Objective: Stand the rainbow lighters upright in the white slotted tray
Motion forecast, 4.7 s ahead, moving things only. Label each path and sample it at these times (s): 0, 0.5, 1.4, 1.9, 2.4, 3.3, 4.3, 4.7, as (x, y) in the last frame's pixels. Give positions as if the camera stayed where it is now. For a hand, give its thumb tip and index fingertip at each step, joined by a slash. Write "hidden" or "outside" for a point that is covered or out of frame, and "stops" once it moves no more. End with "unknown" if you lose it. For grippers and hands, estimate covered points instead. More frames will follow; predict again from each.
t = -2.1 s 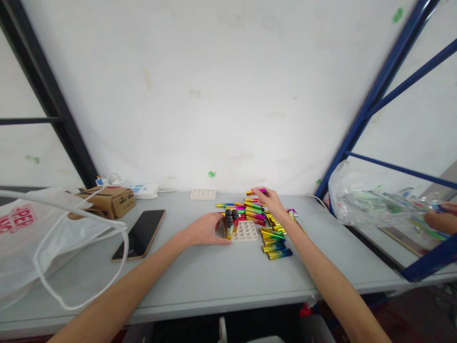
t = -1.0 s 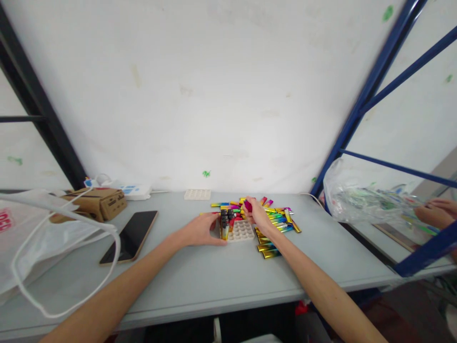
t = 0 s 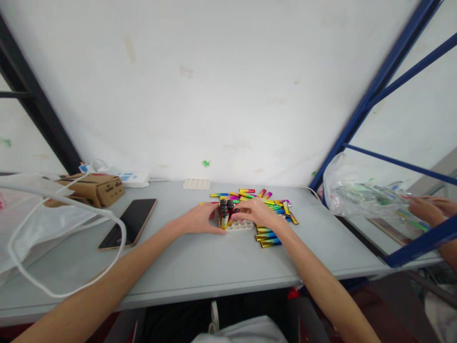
blue and gold lighter: (220, 195) (220, 195) (226, 187) (259, 190) (252, 195) (239, 212) (229, 220) (229, 219)
right hand: (231, 218)/(236, 219) (231, 212)/(241, 214) (229, 188)/(227, 185) (255, 185)/(253, 180) (249, 189)/(247, 196) (237, 210)/(246, 218) (251, 191)/(249, 190) (257, 181)/(256, 181)

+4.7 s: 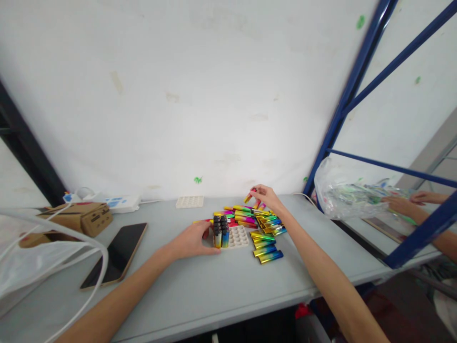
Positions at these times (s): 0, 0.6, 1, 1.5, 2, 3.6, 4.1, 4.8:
red and gold lighter: (249, 196) (244, 209) (241, 211) (230, 227) (229, 227) hidden hidden hidden
red and gold lighter: hidden (256, 206) (256, 206) (256, 206) (256, 206) (245, 202) (244, 210) (234, 223)
right hand: (250, 194)/(250, 193) (238, 204)/(245, 216) (233, 209)/(237, 218) (228, 227)/(235, 231) (227, 234)/(228, 232) (247, 195)/(244, 199) (235, 205)/(241, 216) (236, 217)/(239, 224)

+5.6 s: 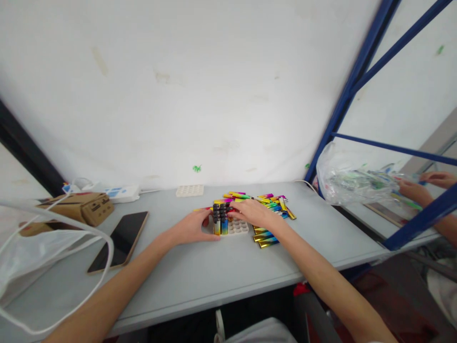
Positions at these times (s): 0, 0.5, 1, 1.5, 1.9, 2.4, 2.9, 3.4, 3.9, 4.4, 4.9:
white slotted tray: (232, 228) (232, 226) (233, 225) (233, 225) (233, 225) (233, 225) (233, 225) (233, 227) (233, 229) (233, 232) (234, 240)
blue and gold lighter: (224, 226) (224, 224) (224, 225) (224, 225) (224, 224) (225, 225) (225, 225) (224, 224) (225, 225) (224, 231) (225, 241)
pink and gold lighter: hidden hidden (268, 193) (265, 185) (250, 189) (246, 198) (244, 199) (234, 212) (233, 216) (231, 224) (233, 232)
left hand: (221, 239)/(215, 222) (220, 238)/(214, 222) (220, 238)/(213, 223) (220, 238)/(213, 222) (220, 239)/(213, 222) (220, 239)/(214, 222) (221, 239)/(213, 222) (221, 238)/(214, 222) (221, 239)/(214, 223) (218, 248)/(215, 227) (218, 256)/(218, 231)
right hand: (228, 215)/(231, 215) (228, 215)/(234, 217) (265, 194)/(263, 193) (265, 187)/(266, 187) (251, 184)/(248, 187) (237, 194)/(243, 206) (236, 196)/(239, 205) (233, 210)/(239, 216) (229, 219)/(234, 219) (245, 195)/(245, 204) (213, 214)/(212, 210)

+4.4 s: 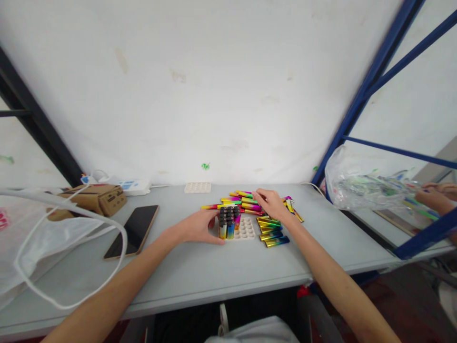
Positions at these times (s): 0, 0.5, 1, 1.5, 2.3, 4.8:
white slotted tray: (239, 230) (241, 238) (240, 234) (235, 219) (235, 220) (236, 230)
blue and gold lighter: (231, 229) (232, 238) (231, 234) (226, 218) (227, 218) (228, 230)
pink and gold lighter: (237, 222) (239, 230) (239, 227) (233, 212) (233, 212) hidden
silver and gold lighter: hidden (223, 204) (244, 179) (257, 193) (245, 197) (235, 228)
left hand: (225, 244)/(222, 224) (225, 252)/(224, 228) (225, 246)/(220, 228) (222, 229)/(218, 215) (223, 229)/(219, 215) (135, 242)/(98, 239)
right hand: (252, 195)/(252, 203) (219, 211)/(219, 208) (246, 180)/(241, 181) (255, 184)/(252, 194) (242, 197)/(247, 205) (260, 190)/(258, 192)

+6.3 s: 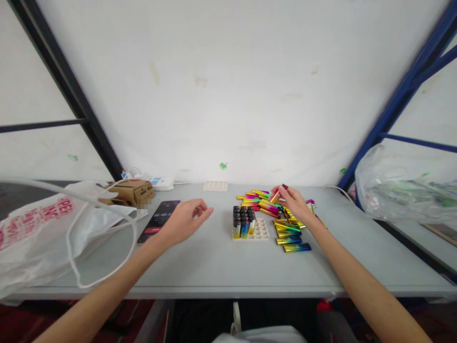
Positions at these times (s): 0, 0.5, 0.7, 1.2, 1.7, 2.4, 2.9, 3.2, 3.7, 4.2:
white slotted tray: (251, 230) (251, 230) (252, 231) (253, 230) (251, 220) (249, 223) (235, 222) (226, 223) (238, 216) (241, 214)
blue and gold lighter: (244, 229) (245, 230) (245, 232) (245, 228) (244, 218) (242, 219) (225, 220) (214, 218) (227, 210) (231, 209)
silver and gold lighter: (251, 227) (252, 227) (252, 228) (252, 227) (250, 216) hidden hidden hidden hidden hidden
red and gold lighter: (278, 193) (279, 199) (278, 197) (281, 201) (269, 203) (252, 215) (234, 219) (221, 219) (234, 212) (239, 211)
pink and gold lighter: hidden hidden hidden hidden hidden hidden (253, 194) (245, 196) (264, 182) (272, 192)
left hand: (212, 207)/(204, 214) (247, 216)/(247, 195) (245, 226)/(245, 200) (243, 242)/(248, 202) (243, 228)/(242, 196) (242, 229)/(242, 196) (225, 230)/(230, 192) (217, 229)/(216, 190) (233, 224)/(229, 184) (239, 221)/(234, 186)
right hand: (279, 188)/(273, 194) (277, 188)/(272, 192) (276, 188)/(272, 194) (272, 196)/(278, 207) (265, 202)/(266, 208) (252, 221)/(256, 221) (257, 198)/(261, 205) (241, 198)/(239, 198) (263, 176)/(260, 181) (271, 189)/(268, 179)

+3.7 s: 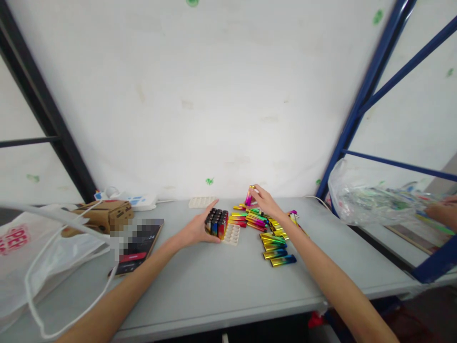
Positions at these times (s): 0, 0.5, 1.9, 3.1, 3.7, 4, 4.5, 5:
pink and gold lighter: (249, 196) (257, 206) (253, 215) (244, 216) (235, 216) (232, 218) stops
green and gold lighter: hidden hidden hidden hidden hidden hidden (254, 209) (256, 199)
left hand: (220, 242)/(216, 200) (226, 239)/(221, 202) (226, 239)/(222, 203) stops
right hand: (248, 191)/(246, 196) (257, 203)/(254, 193) (250, 205)/(254, 221) (239, 214)/(238, 214) (236, 216)/(236, 214) (245, 211)/(241, 205) (252, 211)/(247, 207) (256, 200)/(256, 197)

